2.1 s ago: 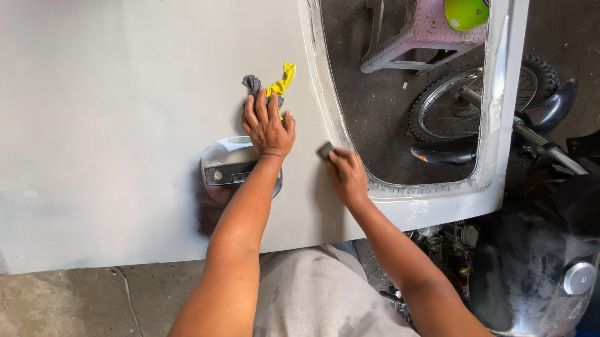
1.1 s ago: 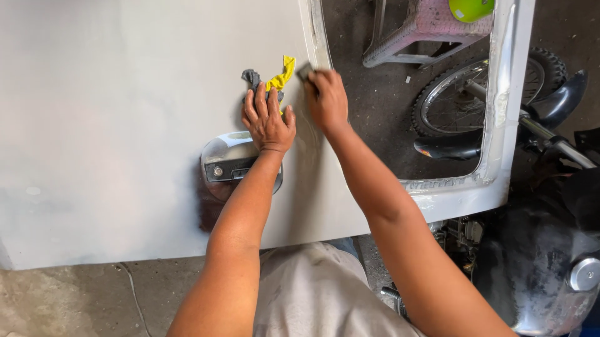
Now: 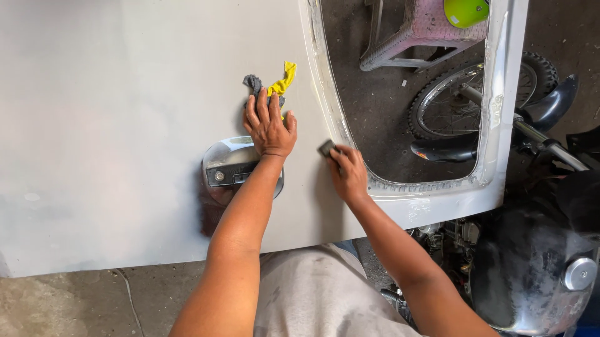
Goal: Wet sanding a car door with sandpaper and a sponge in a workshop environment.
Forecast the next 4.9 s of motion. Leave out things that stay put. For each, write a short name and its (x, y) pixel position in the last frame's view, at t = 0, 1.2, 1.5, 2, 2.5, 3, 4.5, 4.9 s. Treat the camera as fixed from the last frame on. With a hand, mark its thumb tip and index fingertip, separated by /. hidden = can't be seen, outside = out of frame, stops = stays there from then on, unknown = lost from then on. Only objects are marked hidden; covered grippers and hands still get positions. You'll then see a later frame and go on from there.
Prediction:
dark sandpaper block: (328, 150) (333, 159) (308, 82) (356, 194) (347, 203) (330, 160) (375, 222) (315, 212)
yellow and grey rag: (272, 90) (273, 88) (272, 90) (276, 92) (296, 134) (292, 134) (293, 137) (290, 147)
left hand: (290, 113)/(274, 93) (291, 113)/(274, 93) (291, 114)/(274, 94) (296, 120)/(281, 99) (307, 160)/(299, 141) (306, 160)/(296, 141) (309, 162)/(297, 144) (307, 174)/(296, 154)
right hand: (330, 160)/(332, 152) (334, 166)/(336, 158) (310, 94)/(313, 84) (357, 203)/(360, 196) (348, 214)/(351, 205) (332, 171)/(335, 163) (377, 233)/(378, 224) (321, 224)/(318, 215)

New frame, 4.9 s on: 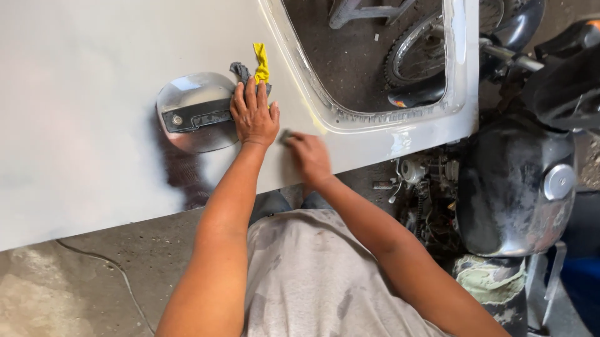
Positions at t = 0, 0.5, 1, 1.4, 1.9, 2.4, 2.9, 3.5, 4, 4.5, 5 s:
dark sandpaper block: (287, 139) (313, 141) (284, 151) (250, 82) (239, 61) (235, 28) (244, 35) (191, 36) (193, 53) (206, 51) (226, 18)
yellow and grey rag: (254, 73) (267, 128) (246, 131) (232, 88) (189, 59) (166, 42) (171, 43) (168, 43) (169, 50) (170, 48) (173, 54)
left hand: (276, 103)/(261, 81) (268, 160)/(265, 139) (248, 157)/(243, 136) (231, 98)/(227, 87) (184, 61)/(177, 53) (183, 66)/(156, 35) (185, 72)/(160, 37) (184, 72)/(158, 38) (182, 71)/(158, 39) (186, 76)/(160, 41) (184, 72)/(164, 43)
right hand: (295, 151)/(290, 140) (312, 150)/(316, 142) (292, 168)/(281, 152) (263, 103)/(248, 84) (257, 80)/(238, 63) (247, 50)/(234, 32) (250, 60)/(239, 42) (210, 60)/(190, 41) (210, 65)/(191, 47) (222, 74)/(206, 59) (235, 40)/(222, 19)

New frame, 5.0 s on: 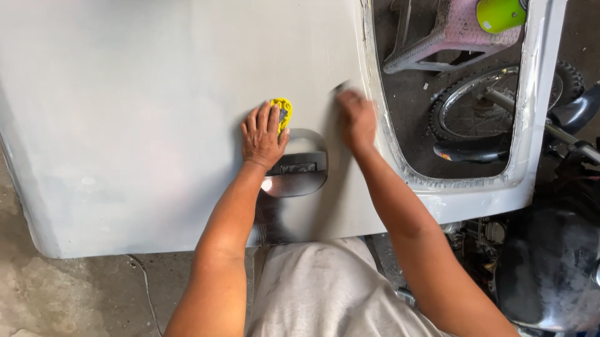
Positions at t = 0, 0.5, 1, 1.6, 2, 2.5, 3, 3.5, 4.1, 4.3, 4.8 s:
dark sandpaper block: (341, 91) (355, 75) (349, 49) (298, 83) (324, 37) (294, 76) (271, 71) (345, 19) (292, 94) (336, 67) (330, 97)
yellow and grey rag: (280, 112) (282, 110) (282, 109) (282, 111) (285, 113) (285, 113) (284, 111) (285, 112) (284, 111) (269, 118) (222, 123)
left hand: (287, 129)/(275, 103) (284, 125)/(277, 103) (284, 125)/(277, 103) (284, 123)/(276, 101) (284, 123)/(276, 102) (285, 121)/(277, 100) (284, 123)/(276, 101) (283, 123)/(275, 101) (282, 124)/(274, 102) (266, 128)/(257, 109) (227, 132)/(209, 118)
right hand: (344, 109)/(339, 92) (356, 88)/(355, 73) (351, 68)/(350, 50) (312, 105)/(298, 88) (331, 61)/(323, 37) (311, 93)/(298, 80) (298, 81)/(280, 66) (327, 47)/(322, 29) (305, 114)/(299, 100) (326, 92)/(333, 69) (323, 121)/(333, 98)

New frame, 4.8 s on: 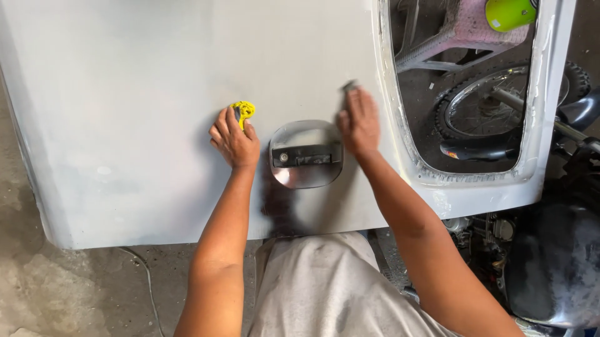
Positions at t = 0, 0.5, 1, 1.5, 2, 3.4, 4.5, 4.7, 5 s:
dark sandpaper block: (351, 88) (356, 92) (372, 120) (375, 115) (380, 137) (388, 171) (358, 154) (313, 205) (372, 151)
yellow and grey rag: (243, 112) (245, 113) (246, 112) (323, 137) (324, 167) (297, 199) (282, 198) (283, 200) (288, 200)
left hand: (248, 121)/(231, 106) (252, 123)/(235, 105) (252, 125)/(238, 107) (319, 146)/(320, 132) (332, 185)/(334, 174) (295, 231)/(294, 211) (288, 224)/(282, 207) (289, 224)/(283, 206) (291, 224)/(287, 207)
right hand: (343, 111)/(353, 88) (341, 113)/(356, 92) (359, 143)/(375, 120) (358, 146)/(375, 119) (364, 166)/(379, 138) (373, 197)/(389, 173) (345, 185)/(362, 157) (319, 234)/(317, 205) (355, 173)/(376, 149)

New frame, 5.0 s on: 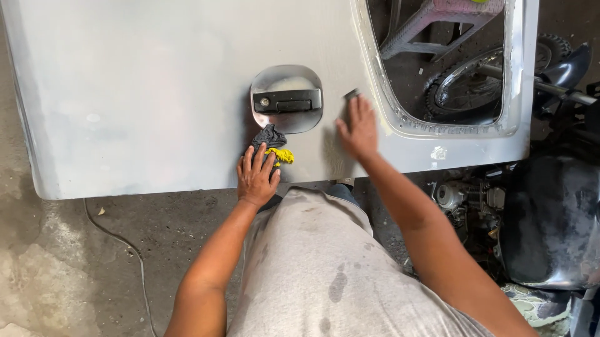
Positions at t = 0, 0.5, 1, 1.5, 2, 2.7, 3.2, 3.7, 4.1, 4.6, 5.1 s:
dark sandpaper block: (352, 96) (355, 103) (351, 88) (246, 144) (255, 166) (213, 174) (213, 176) (217, 149) (236, 27) (222, 25) (257, 27)
yellow and grey rag: (273, 146) (271, 146) (271, 146) (202, 146) (196, 144) (183, 140) (183, 136) (197, 122) (197, 121) (198, 127) (202, 124)
left hand: (277, 171)/(272, 153) (276, 170)/(271, 152) (276, 170)/(270, 153) (205, 164)/(196, 149) (197, 167)/(192, 149) (188, 164)/(181, 147) (188, 162)/(180, 145) (203, 140)/(196, 125) (206, 141)/(196, 124) (205, 139)/(197, 126) (209, 139)/(201, 124)
right hand: (337, 119)/(355, 95) (338, 130)/(357, 104) (336, 115)/(354, 89) (251, 175)/(248, 143) (256, 199)/(255, 170) (229, 198)/(219, 174) (230, 186)/(213, 167) (235, 168)/(219, 147) (234, 64)/(237, 34) (227, 57)/(225, 28) (256, 57)/(262, 32)

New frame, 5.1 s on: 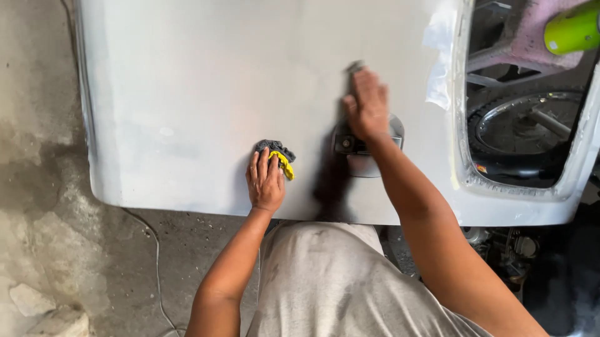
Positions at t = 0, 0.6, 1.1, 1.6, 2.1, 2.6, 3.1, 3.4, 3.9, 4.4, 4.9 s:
dark sandpaper block: (355, 68) (400, 85) (342, 90) (334, 72) (304, 59) (398, 28) (438, 31) (311, 44) (313, 16) outside (408, 86)
yellow and grey rag: (277, 156) (286, 114) (286, 112) (311, 93) (303, 83) (316, 89) (314, 90) (314, 89) (313, 89) (316, 87) (323, 37)
left hand: (281, 173)/(275, 156) (293, 126)/(287, 110) (296, 126)/(287, 107) (322, 111)/(313, 91) (327, 109)/(316, 86) (326, 109)/(318, 88) (326, 109)/(317, 89) (327, 107)/(317, 89) (326, 108)/(317, 89) (326, 107)/(317, 88) (337, 56)/(325, 34)
right hand: (347, 99)/(358, 73) (381, 107)/(401, 87) (337, 123)/(345, 95) (330, 103)/(339, 74) (298, 93)/(307, 62) (368, 52)/(394, 34) (408, 42)/(440, 33) (312, 76)/(317, 44) (308, 55)/(318, 21) (328, 23)/outside (394, 112)/(412, 90)

